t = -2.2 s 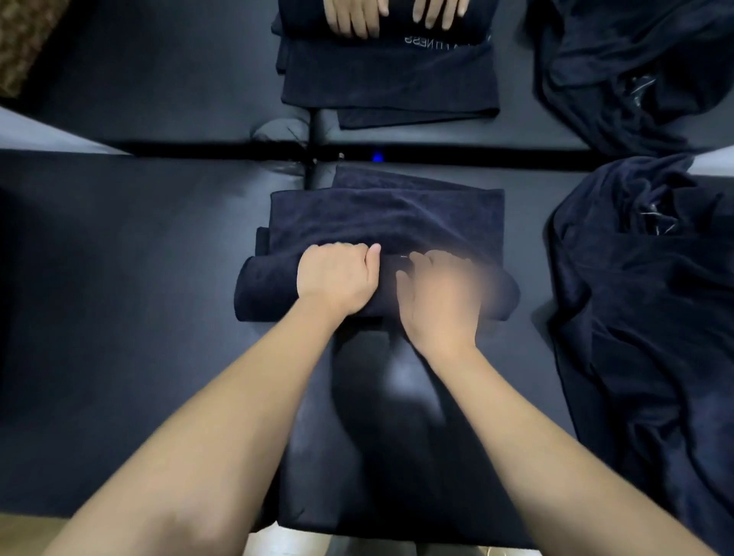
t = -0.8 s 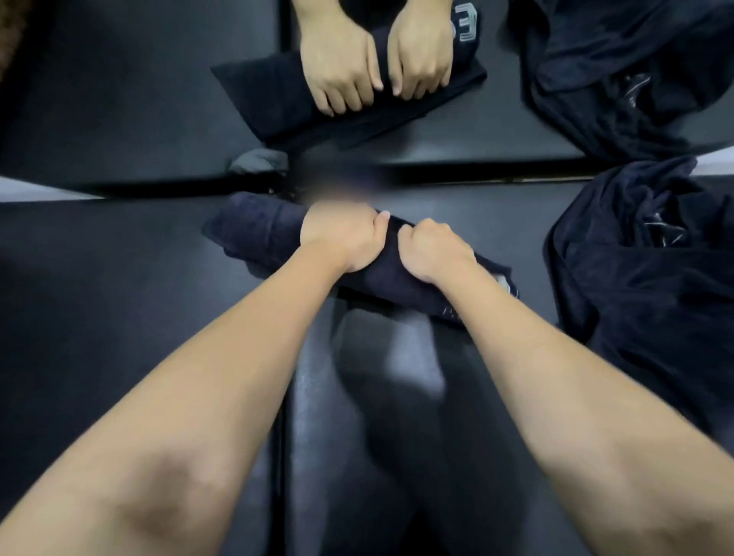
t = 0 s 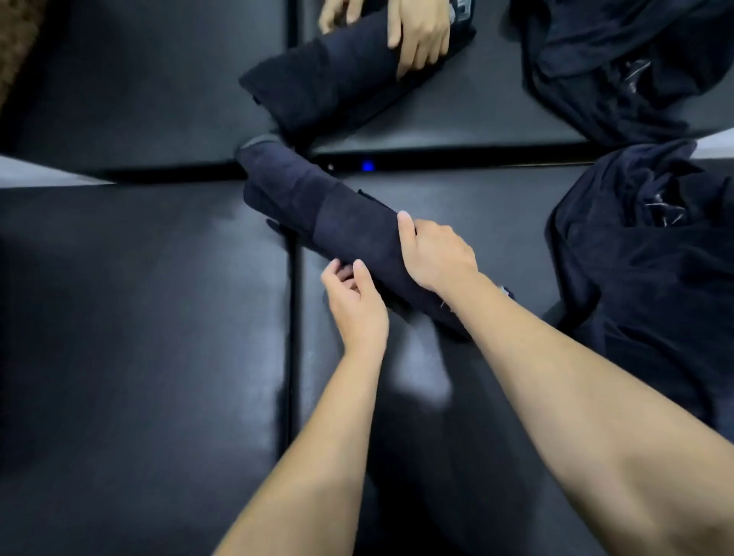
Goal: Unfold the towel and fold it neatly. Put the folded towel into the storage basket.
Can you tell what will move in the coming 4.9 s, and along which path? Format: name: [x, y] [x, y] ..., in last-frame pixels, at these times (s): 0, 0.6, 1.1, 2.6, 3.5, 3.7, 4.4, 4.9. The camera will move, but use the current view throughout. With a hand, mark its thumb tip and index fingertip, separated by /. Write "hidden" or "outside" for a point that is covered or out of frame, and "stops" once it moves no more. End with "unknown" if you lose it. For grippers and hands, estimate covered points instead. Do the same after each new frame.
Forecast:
dark navy towel with white logo: [361, 235] [363, 328] [307, 402] outside outside outside outside outside
left hand: [358, 261]/[347, 264] [364, 315]/[374, 318] [268, 392]/[322, 369] outside outside outside outside outside
right hand: [405, 213]/[409, 241] [394, 291]/[389, 314] [300, 404]/[314, 371] outside outside outside outside outside

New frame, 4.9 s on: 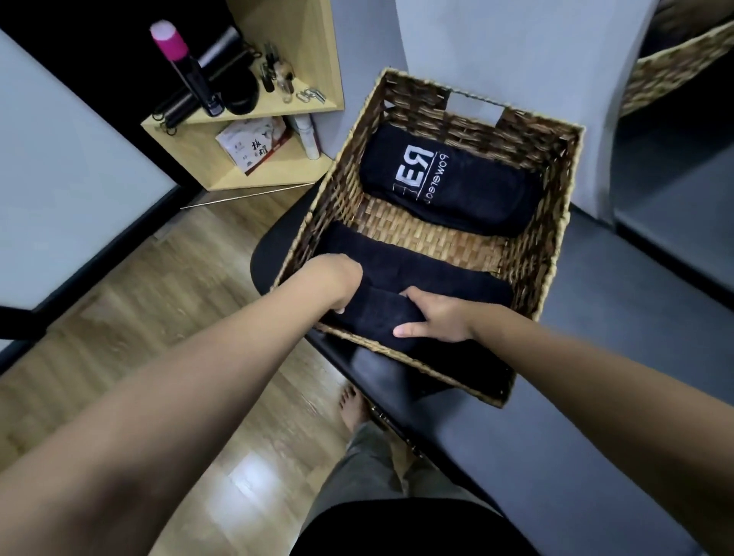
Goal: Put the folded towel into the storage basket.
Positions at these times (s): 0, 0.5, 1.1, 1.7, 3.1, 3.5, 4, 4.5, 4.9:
dark navy towel with white logo: [396, 321] [399, 324] [396, 328] [395, 328] [400, 326] [400, 328] stops
left hand: [339, 310]/[340, 285] [341, 318]/[346, 284] [322, 305]/[328, 288] [321, 294]/[329, 285] [376, 307]/[331, 300] [366, 325]/[336, 287] [384, 323]/[347, 285] [372, 316]/[336, 285] [377, 312]/[346, 277]
right hand: [395, 332]/[398, 300] [451, 339]/[449, 317] [449, 358]/[459, 326] [473, 351]/[463, 333] [427, 333]/[459, 336] [436, 370]/[456, 337] [427, 337]/[457, 340] [427, 350]/[456, 332] [431, 341]/[456, 338]

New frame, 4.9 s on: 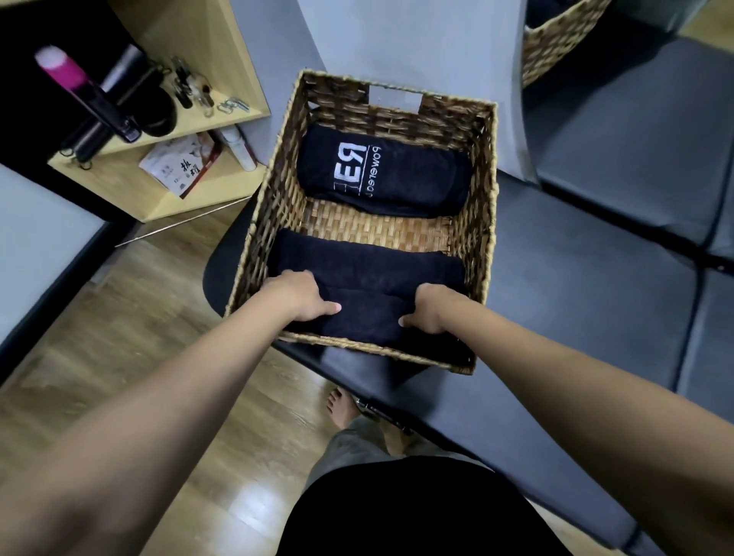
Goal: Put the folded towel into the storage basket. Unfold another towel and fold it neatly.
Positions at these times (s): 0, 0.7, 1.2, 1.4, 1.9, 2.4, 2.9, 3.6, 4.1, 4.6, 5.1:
dark navy towel with white logo: [365, 319] [491, 420] [491, 420] [491, 420] [491, 420] hidden hidden hidden hidden hidden hidden
left hand: [341, 305]/[304, 279] [486, 222]/[471, 164] [618, 250]/[621, 188] [685, 288]/[687, 225] outside outside outside outside outside outside outside
right hand: [398, 321]/[420, 314] [503, 237]/[527, 187] [633, 266]/[664, 224] [701, 311]/outside outside outside outside outside outside outside outside

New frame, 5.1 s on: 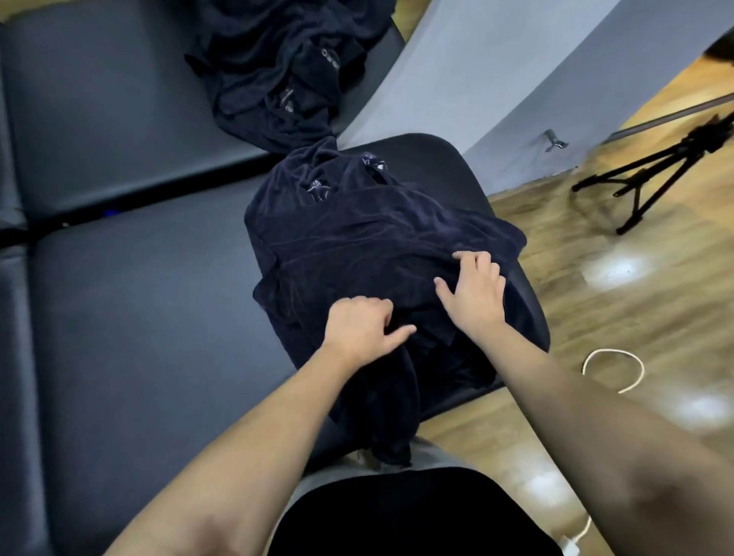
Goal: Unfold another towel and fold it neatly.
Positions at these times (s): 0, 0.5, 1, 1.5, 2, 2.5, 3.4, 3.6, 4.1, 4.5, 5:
dark navy towel with white logo: [384, 281] [387, 286] [388, 311] [392, 304] [407, 290] [386, 274] [328, 292] [296, 304] [14, 407] outside outside
left hand: [413, 327]/[380, 325] [402, 383]/[393, 385] [367, 458]/[363, 461] [403, 395]/[388, 390] [434, 319]/[405, 294] [430, 300]/[424, 280] [287, 330]/[243, 345] [233, 370]/[226, 385] outside unknown
right hand: [441, 282]/[462, 262] [473, 313]/[491, 318] [509, 333]/[520, 328] [485, 311]/[503, 314] [482, 270]/[488, 282] [494, 221]/[483, 219] [416, 145]/[409, 145] [386, 123]/[370, 118] [169, 60]/[132, 59] unknown

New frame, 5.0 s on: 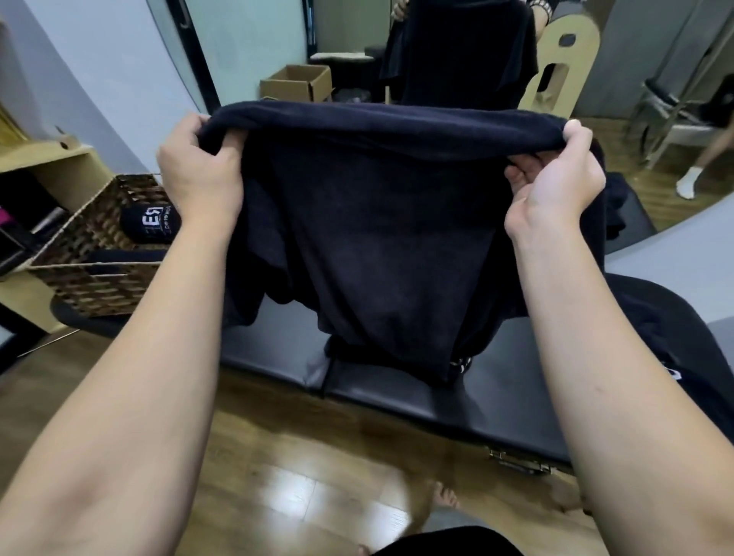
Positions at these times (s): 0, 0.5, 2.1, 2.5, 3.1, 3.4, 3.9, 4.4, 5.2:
dark navy towel with white logo: [384, 235] [390, 255] [388, 227] [406, 261] [410, 316] [411, 320] [405, 326] [401, 314] [404, 313]
left hand: [237, 122]/[232, 138] [285, 161]/[271, 181] outside [361, 130]/[347, 124] [330, 355]/[302, 336] [312, 368]/[304, 368] [320, 368]/[310, 369] [300, 342]/[298, 348] [301, 314]/[299, 320]
right hand: [561, 134]/[544, 139] [526, 168]/[517, 171] [661, 18]/[618, 41] [507, 160]/[504, 158] [461, 365]/[473, 358] [460, 403]/[483, 394] [461, 391]/[485, 393] [486, 370]/[488, 383] [515, 364]/[512, 372]

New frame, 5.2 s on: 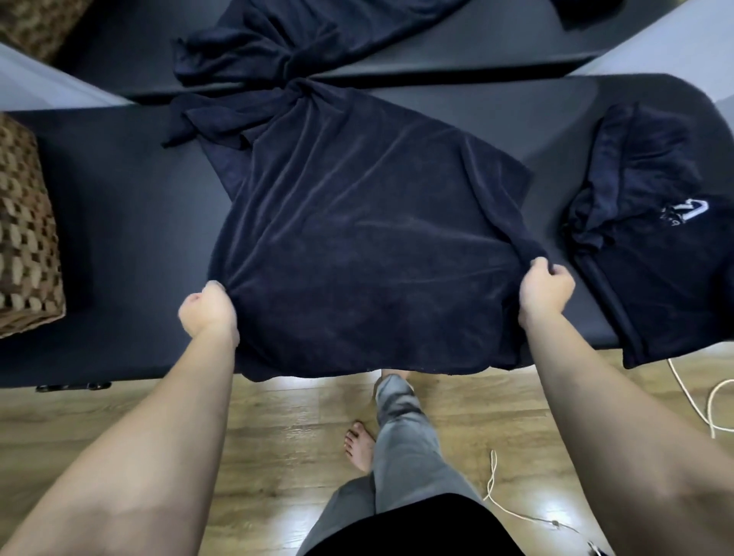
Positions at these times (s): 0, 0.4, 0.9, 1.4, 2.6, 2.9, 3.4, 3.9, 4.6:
dark navy towel with white logo: [373, 235] [376, 243] [371, 252] [369, 262] [344, 343] [319, 313] [337, 353] [315, 384] [369, 378]
left hand: [221, 284]/[222, 292] [222, 266]/[226, 275] [192, 263]/[202, 274] [181, 280]/[192, 292] outside unknown
right hand: [531, 259]/[530, 273] [529, 241]/[528, 264] [579, 234]/[557, 247] [536, 252]/[534, 272] outside/[700, 111] outside outside outside [623, 57]/outside

